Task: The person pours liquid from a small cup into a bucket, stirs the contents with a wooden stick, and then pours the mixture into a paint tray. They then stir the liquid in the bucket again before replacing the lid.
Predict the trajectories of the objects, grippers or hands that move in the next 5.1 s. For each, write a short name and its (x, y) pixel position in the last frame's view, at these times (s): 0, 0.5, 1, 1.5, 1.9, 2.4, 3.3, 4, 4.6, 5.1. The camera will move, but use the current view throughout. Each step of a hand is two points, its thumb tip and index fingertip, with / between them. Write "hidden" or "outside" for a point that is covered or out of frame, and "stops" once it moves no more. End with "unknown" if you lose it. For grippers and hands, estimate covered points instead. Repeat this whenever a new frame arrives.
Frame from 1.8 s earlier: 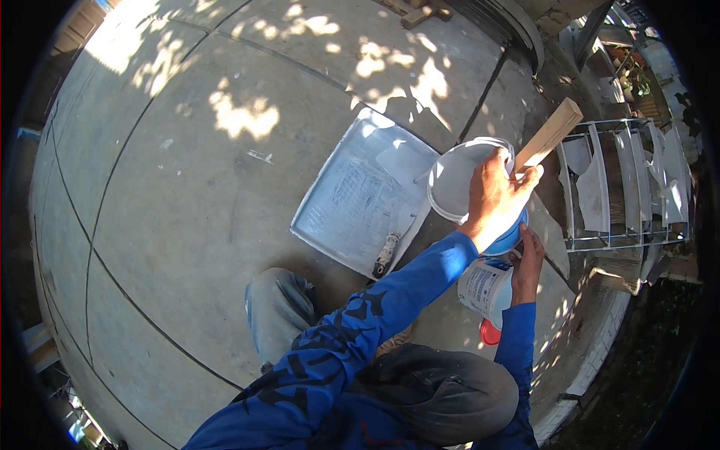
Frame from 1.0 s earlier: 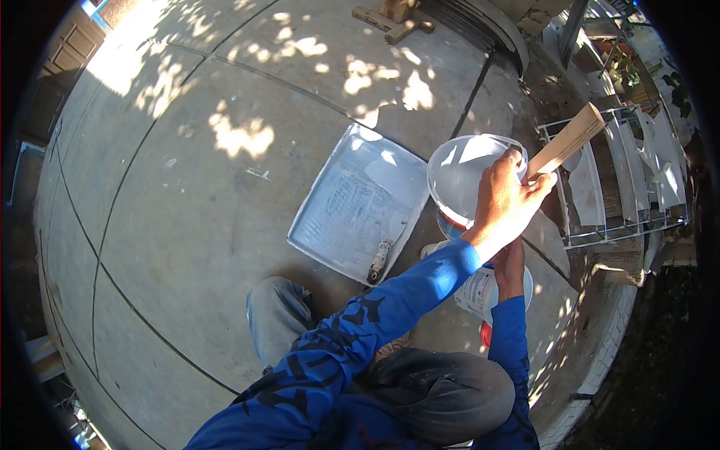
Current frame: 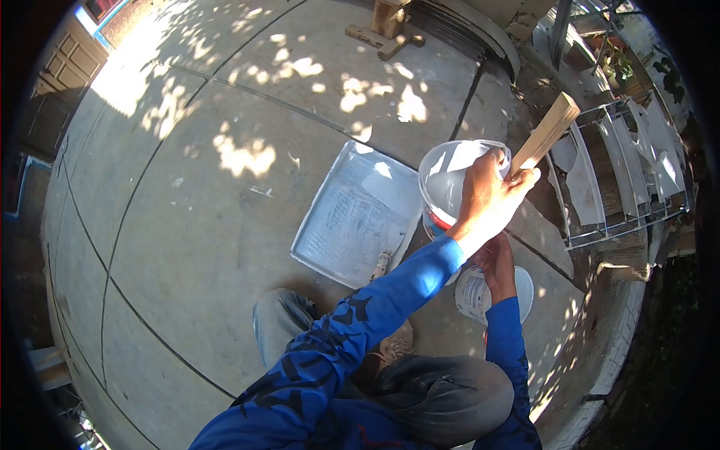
blue paint bucket: (457, 191) (462, 190) (395, 196) (288, 171) (247, 165) (235, 170) (247, 178) (302, 139) (497, 163) (512, 188)
wooden stirring stick: (534, 146) (546, 138) (441, 136) (267, 128) (217, 142) (184, 157) (197, 165) (268, 55) (528, 117) (549, 155)
left hand: (532, 172)/(509, 177) (546, 170)/(527, 172) (444, 175)/(432, 157) (272, 149)/(263, 128) (211, 158)/(219, 136) (192, 175)/(194, 153) (210, 169)/(202, 157) (282, 43)/(263, 55) (541, 126)/(528, 125) (556, 168)/(545, 166)
right hand: (498, 231)/(486, 231) (496, 241)/(481, 231) (483, 309)/(470, 295) (440, 334)/(435, 323) (432, 333)/(428, 323) (425, 329)/(421, 320) (466, 362)/(466, 357) (496, 357)/(494, 357) (496, 352)/(489, 360) (497, 352)/(491, 358)

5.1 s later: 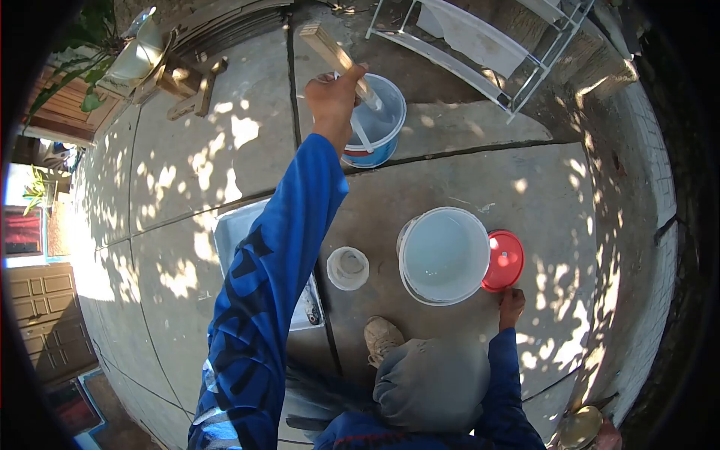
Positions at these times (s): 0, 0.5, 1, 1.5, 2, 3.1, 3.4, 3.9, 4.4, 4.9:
wooden stirring stick: (342, 64) (299, 113) (311, 92) (289, 105) (281, 110) (278, 118) stops
red bucket lid: (502, 260) (509, 259) (519, 257) (522, 212) (370, 94) (361, 102) stops
small clear plastic cup: (348, 268) (348, 268) (348, 268) (348, 268) (348, 268) (348, 268) (348, 268) (355, 290) (428, 253) (428, 253)
left hand: (363, 69)/(349, 81) (291, 132)/(269, 129) (300, 77)/(292, 85) (280, 94)/(262, 94) (272, 104)/(266, 114) (234, 276)/(242, 275) (210, 338)/(221, 342) (212, 391)/(221, 395) (227, 395)/(234, 398) (234, 400)/(240, 401)
right hand: (508, 285)/(507, 293) (527, 279)/(530, 284) (546, 269)/(551, 265) (549, 235)/(556, 228) (412, 93)/(415, 87) (332, 223)/(332, 194) (367, 301)/(362, 283) (360, 337)/(372, 322) (436, 284)/(444, 271) (441, 283)/(447, 272)

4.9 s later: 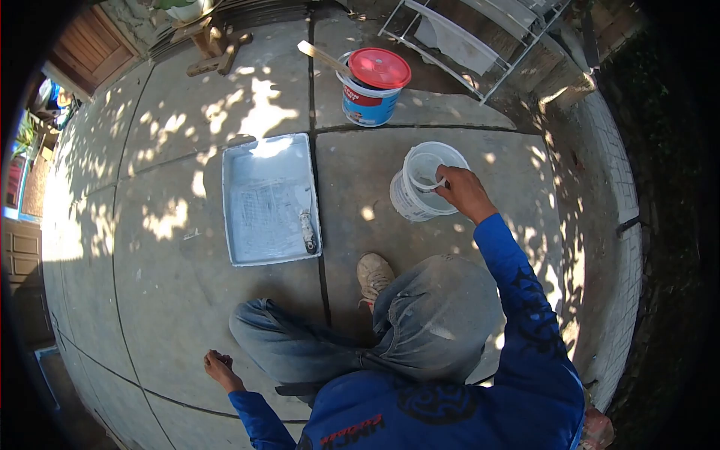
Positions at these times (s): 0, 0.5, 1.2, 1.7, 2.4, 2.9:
small clear plastic cup: (425, 171) (428, 176) (424, 187) (423, 186) (425, 186) (428, 169)
left hand: (208, 351)/(215, 354) (217, 348)/(223, 351) (219, 348)/(222, 349) (221, 346)/(224, 348) (223, 347)/(227, 349) (219, 335)/(215, 335)
right hand: (438, 190)/(443, 179) (438, 192)/(441, 181) (428, 194)/(425, 182) (427, 193)/(423, 182) (430, 193)/(427, 182) (446, 189)/(447, 178)

